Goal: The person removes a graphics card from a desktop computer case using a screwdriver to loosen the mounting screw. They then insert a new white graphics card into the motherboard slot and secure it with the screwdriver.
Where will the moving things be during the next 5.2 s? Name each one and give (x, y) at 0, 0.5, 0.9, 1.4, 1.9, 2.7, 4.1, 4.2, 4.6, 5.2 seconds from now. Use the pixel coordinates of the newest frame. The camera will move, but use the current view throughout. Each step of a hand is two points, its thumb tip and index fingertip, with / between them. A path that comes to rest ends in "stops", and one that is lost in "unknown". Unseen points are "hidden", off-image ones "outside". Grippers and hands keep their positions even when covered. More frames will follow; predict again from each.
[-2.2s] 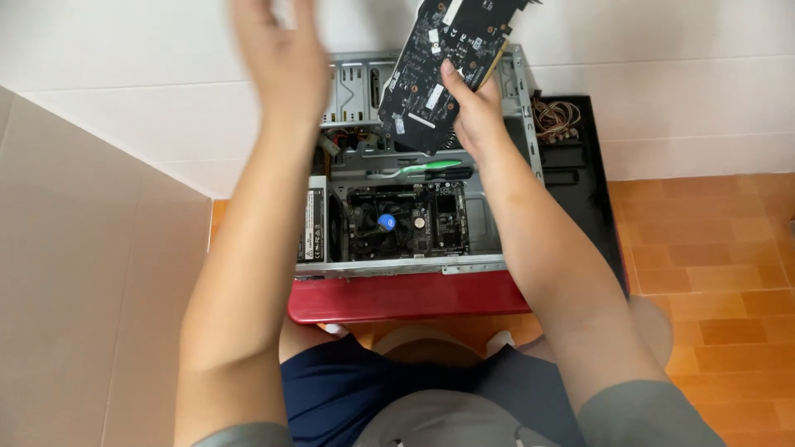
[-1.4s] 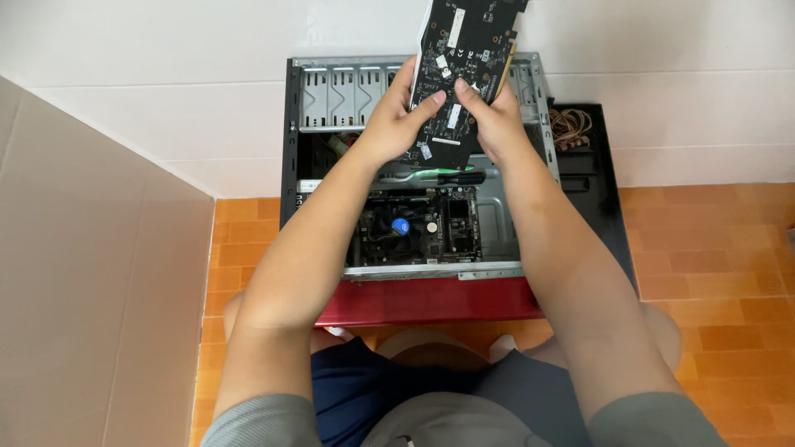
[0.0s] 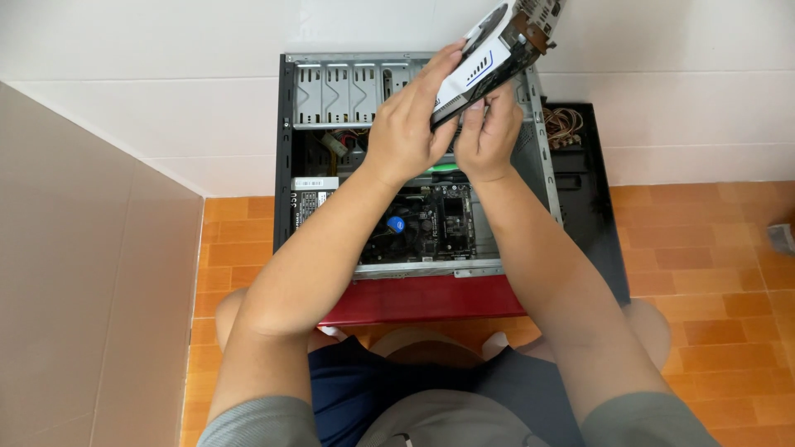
black and white graphics card: (491, 58) (497, 62) (481, 63) (397, 48) (396, 48) (395, 43) stops
black-handled screwdriver: (447, 178) (447, 178) (447, 178) (447, 178) (445, 177) (432, 172) (458, 71) stops
left hand: (455, 101)/(455, 55) (460, 110)/(462, 58) (455, 104)/(451, 56) (392, 58)/(358, 22) (388, 59)/(358, 22) (396, 65)/(353, 28) (396, 62)/(365, 21) (396, 64)/(365, 23) stops
right hand: (477, 101)/(476, 90) (482, 102)/(476, 79) (482, 96)/(473, 102) (456, 111)/(432, 145) (453, 185)/(449, 168) (438, 182)/(434, 169) (462, 76)/(457, 59) (461, 77)/(456, 60) (462, 76)/(455, 61) (460, 76)/(452, 66)

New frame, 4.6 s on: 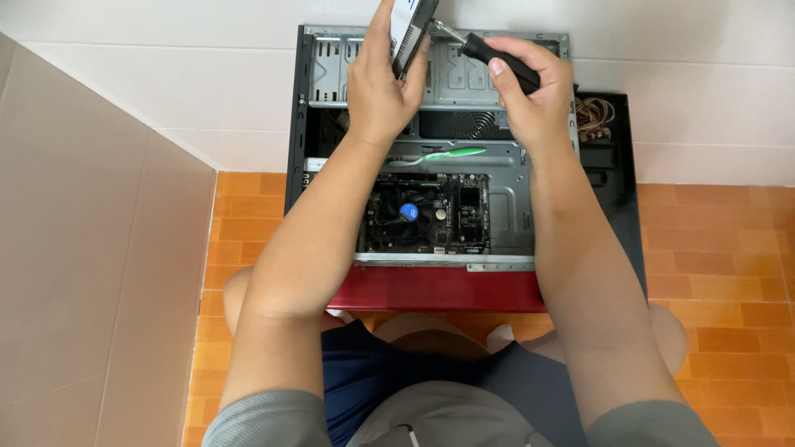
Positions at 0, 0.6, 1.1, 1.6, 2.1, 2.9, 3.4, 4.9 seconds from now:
black and white graphics card: (416, 17) (417, 17) (416, 17) (415, 20) (416, 21) (421, 24) (423, 24) (432, 21)
black-handled screwdriver: (489, 56) (486, 58) (480, 59) (482, 58) (477, 58) (480, 58) (480, 62) (472, 67)
left hand: (422, 44)/outside (419, 46)/outside (415, 47)/outside (422, 49)/(401, 3) (421, 48)/outside (425, 48)/(413, 5) stops
right hand: (492, 61)/(486, 43) (490, 60)/(482, 49) (474, 70)/(482, 54) (480, 63)/(481, 44) (475, 66)/(478, 52) (486, 55)/(483, 62) (474, 71)/(490, 69) (469, 65)/(465, 84)

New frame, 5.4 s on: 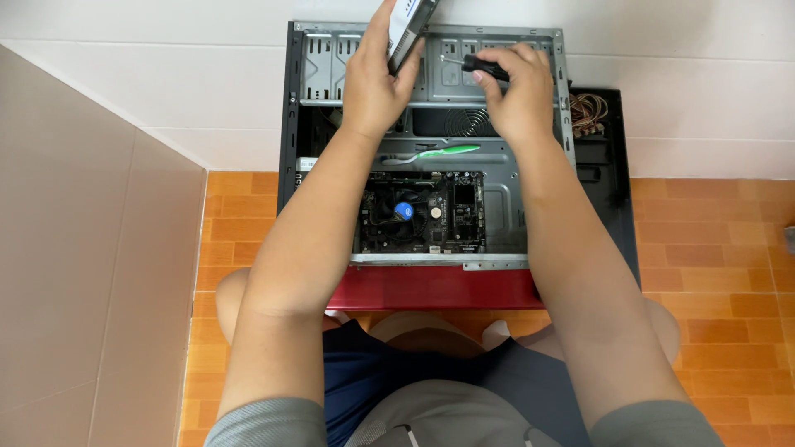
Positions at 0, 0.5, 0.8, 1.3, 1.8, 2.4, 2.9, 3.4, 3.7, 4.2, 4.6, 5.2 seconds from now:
black and white graphics card: (412, 16) (433, 17) (446, 35) (465, 46) (462, 47) (459, 47) (449, 65) (436, 59) stops
black-handled screwdriver: (479, 66) (481, 71) (505, 65) stops
left hand: (418, 44)/outside (438, 43)/outside (435, 46)/outside (450, 60)/(436, 9) (448, 60)/(436, 13) (444, 62)/(435, 32) (439, 63)/(427, 36) (430, 57)/(392, 31) unknown
right hand: (475, 71)/(478, 53) (487, 77)/(480, 59) (510, 36)/(506, 30) (472, 68)/(473, 44) (470, 65)/(469, 46) (478, 74)/(480, 50) (614, 199)/(612, 196) (582, 284)/(592, 272) (593, 280)/(592, 266) (615, 280)/(602, 273) (586, 271)/(588, 265) (567, 268)/(567, 266)

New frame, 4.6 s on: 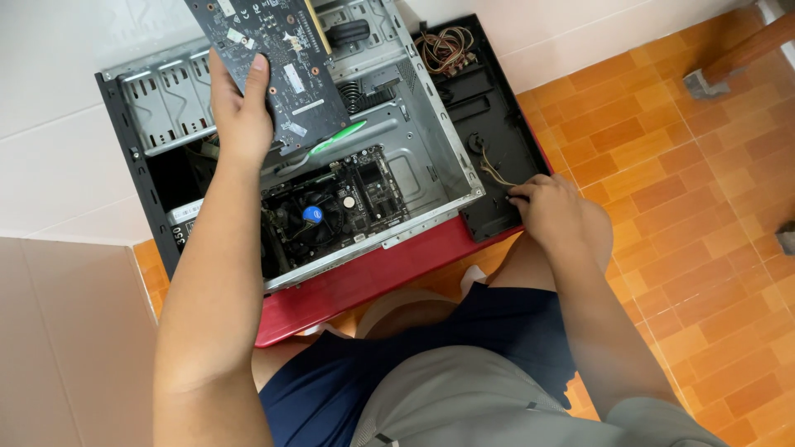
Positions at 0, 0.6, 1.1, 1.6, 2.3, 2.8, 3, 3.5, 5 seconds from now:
left hand: (257, 59)/(216, 41) (259, 60)/(227, 31) (263, 59)/(219, 40) (264, 58)/(239, 28) (264, 58)/(247, 32) (261, 53)/(250, 47) stops
right hand: (510, 198)/(510, 191) (492, 203)/(491, 201) (487, 206)/(478, 202) (478, 212)/(467, 209) (491, 211)/(483, 211) (501, 193)/(490, 181) (515, 174)/(506, 160) (504, 174)/(491, 159) (484, 228)/(478, 210)

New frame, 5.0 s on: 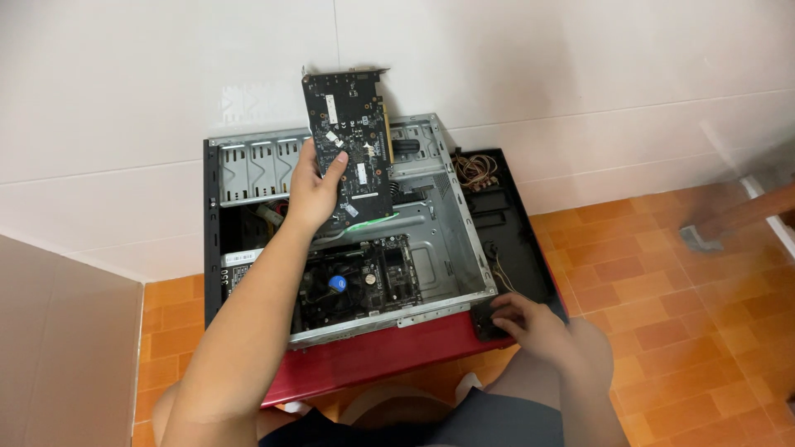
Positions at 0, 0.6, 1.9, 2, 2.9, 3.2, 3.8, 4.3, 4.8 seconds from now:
black and white graphics card: (349, 147) (350, 147) (346, 139) (347, 137) (353, 107) (343, 113) (337, 119) (336, 123) (335, 131)
left hand: (342, 151)/(332, 142) (341, 155)/(310, 136) (333, 144)/(327, 135) (335, 148)/(327, 137) (338, 149)/(330, 144) (326, 143)/(327, 146) (326, 141)/(333, 145) (320, 143)/(334, 145) (327, 146)/(332, 140)
right hand: (494, 325)/(489, 307) (531, 346)/(525, 294) (352, 168)/(357, 150) (352, 167)/(358, 149) (351, 163)/(378, 130) (353, 162)/(369, 137) (353, 160)/(368, 135) (358, 158)/(368, 127) (375, 166)/(362, 123)

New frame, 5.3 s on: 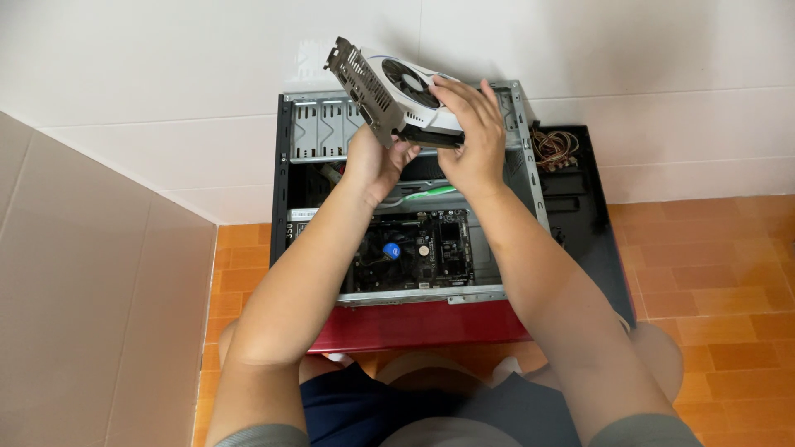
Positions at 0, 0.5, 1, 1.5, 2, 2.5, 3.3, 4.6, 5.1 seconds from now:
left hand: (391, 126)/(393, 124) (388, 107)/(409, 108) (378, 110)/(400, 116) (398, 105)/(393, 128) (394, 124)/(396, 132) (393, 136)/(409, 120) (399, 141)/(397, 109) (384, 115)/(393, 96) (386, 144)/(396, 129)

